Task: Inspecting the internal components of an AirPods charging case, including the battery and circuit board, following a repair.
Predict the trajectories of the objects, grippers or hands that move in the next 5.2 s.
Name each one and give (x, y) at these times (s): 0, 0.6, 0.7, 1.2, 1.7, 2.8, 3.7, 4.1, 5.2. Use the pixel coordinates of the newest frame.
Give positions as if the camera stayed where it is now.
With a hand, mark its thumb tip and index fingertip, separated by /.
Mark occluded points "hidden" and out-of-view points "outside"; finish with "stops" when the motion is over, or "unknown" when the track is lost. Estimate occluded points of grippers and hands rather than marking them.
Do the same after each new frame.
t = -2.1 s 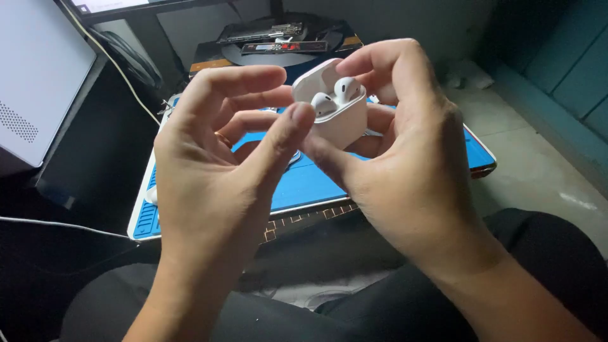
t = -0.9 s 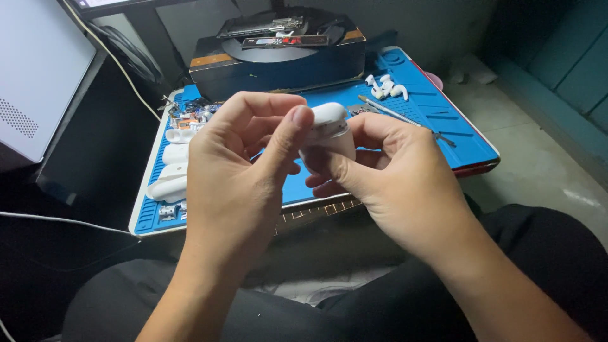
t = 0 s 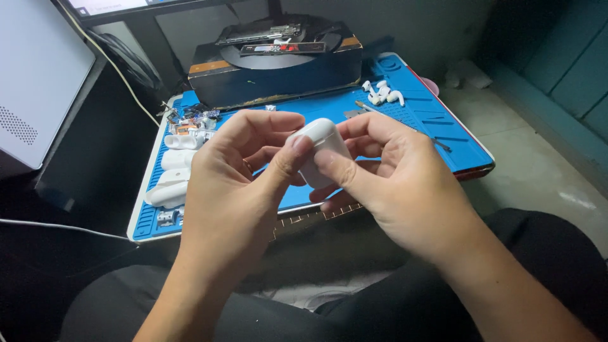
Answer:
white AirPods charging case with lid and earbuds: (320, 152) (345, 154) (375, 128) (333, 96) stops
hollow white charging case shell: hidden (208, 161) (208, 161) (208, 161) (208, 161) (208, 161) (210, 163) (204, 134) (297, 143)
left hand: (309, 141)/(304, 125) (301, 169)/(307, 156) (292, 181)/(300, 176) (284, 195)/(298, 189) (256, 195)/(271, 183) (185, 186)/(195, 181) (202, 178)/(214, 153) (208, 143)/(205, 127) (292, 140)/(302, 119)
right hand: (316, 156)/(324, 147) (346, 154)/(346, 135) (382, 128)/(385, 108) (326, 98)/(341, 79) (318, 100)/(341, 87) (301, 71)/(289, 76) (314, 130)/(306, 135) (315, 128)/(308, 134) (300, 147)/(286, 129)

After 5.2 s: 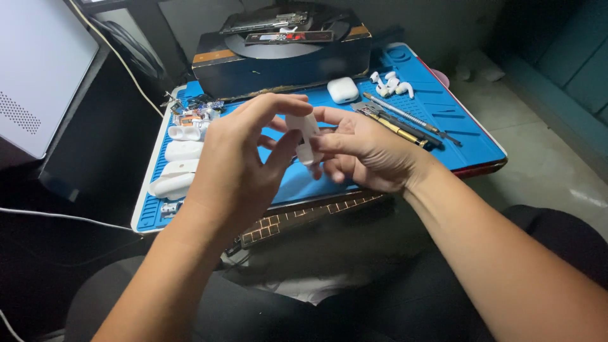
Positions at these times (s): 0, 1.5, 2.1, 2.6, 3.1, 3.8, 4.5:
hollow white charging case shell: (304, 136) (329, 113) (325, 114) stops
left hand: (300, 133)/(310, 111) (242, 143)/(259, 132) (238, 142)/(254, 135) (239, 141)/(256, 133) (243, 144)/(262, 136) (244, 151)/(262, 139) (244, 146)/(264, 135)
right hand: (308, 141)/(293, 121) (329, 97)/(326, 93) (327, 100)/(321, 96) stops

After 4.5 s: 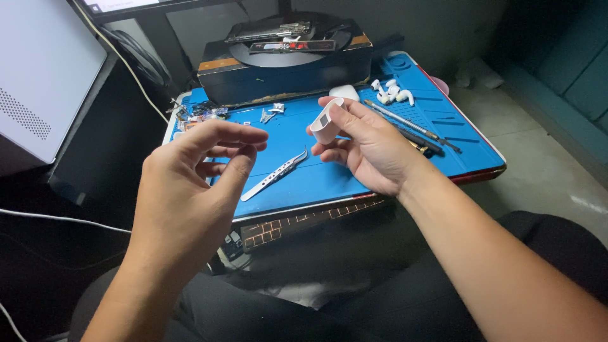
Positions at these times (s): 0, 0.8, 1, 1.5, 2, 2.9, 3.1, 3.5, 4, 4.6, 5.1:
left hand: (250, 153)/(269, 141) (219, 159)/(234, 147) (164, 136)/(184, 134) (257, 161)/(266, 153) (267, 114)/(270, 105) (277, 102)/(281, 104) (265, 118)/(271, 119) (239, 140)/(251, 141) (225, 142)/(239, 142) (228, 149)/(243, 148) (236, 148)/(250, 148)
right hand: (332, 106)/(320, 102) (328, 116)/(324, 102) (334, 106)/(325, 101) (323, 119)/(314, 98) (330, 113)/(320, 97) stops

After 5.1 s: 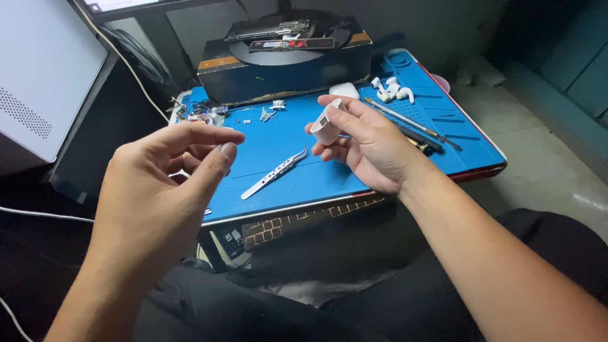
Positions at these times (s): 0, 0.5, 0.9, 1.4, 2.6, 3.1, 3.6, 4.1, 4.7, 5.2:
left hand: (234, 146)/(248, 146) (226, 149)/(240, 145) (220, 143)/(232, 139) (215, 154)/(229, 145) (205, 150)/(221, 144) (215, 149)/(231, 140) (220, 151)/(236, 142) (231, 158)/(246, 148) (221, 158)/(245, 150) (229, 140)/(250, 138)

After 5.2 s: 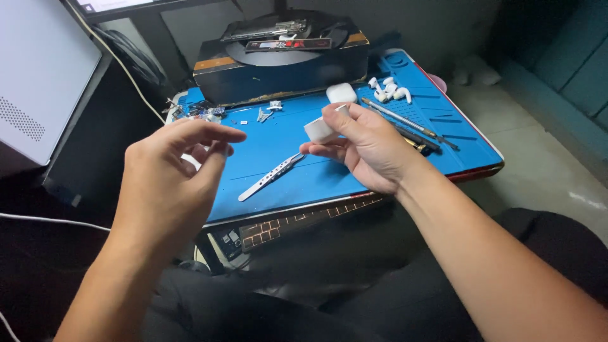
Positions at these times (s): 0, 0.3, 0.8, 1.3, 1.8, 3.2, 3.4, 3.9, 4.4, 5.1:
left hand: (225, 142)/(247, 140) (208, 160)/(233, 154) (215, 167)/(240, 159) (214, 167)/(239, 159) (212, 166)/(237, 159) (212, 168)/(239, 159) (213, 169)/(238, 159) (216, 168)/(243, 159) (223, 168)/(248, 164) (227, 168)/(251, 160)

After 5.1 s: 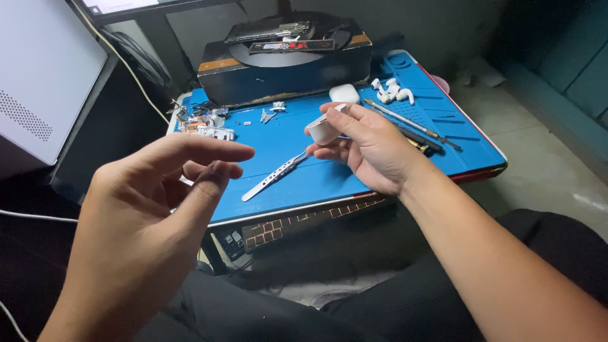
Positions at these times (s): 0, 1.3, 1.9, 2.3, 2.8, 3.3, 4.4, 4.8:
curved metal tweezers: (275, 176) (275, 176) (259, 133) (283, 154) (294, 154) (280, 145) (292, 149) (268, 148)
left hand: (231, 166)/(255, 159) (288, 155)/(276, 157) (278, 124)/(281, 130) (312, 148)/(307, 144) (321, 152)/(308, 151) (303, 135)/(304, 136) (313, 140)/(311, 146) (288, 136)/(291, 140)
right hand: (329, 111)/(319, 109) (332, 112)/(320, 102) (322, 116)/(314, 109) (333, 105)/(312, 102) (327, 109)/(303, 104) (331, 110)/(309, 100) stops

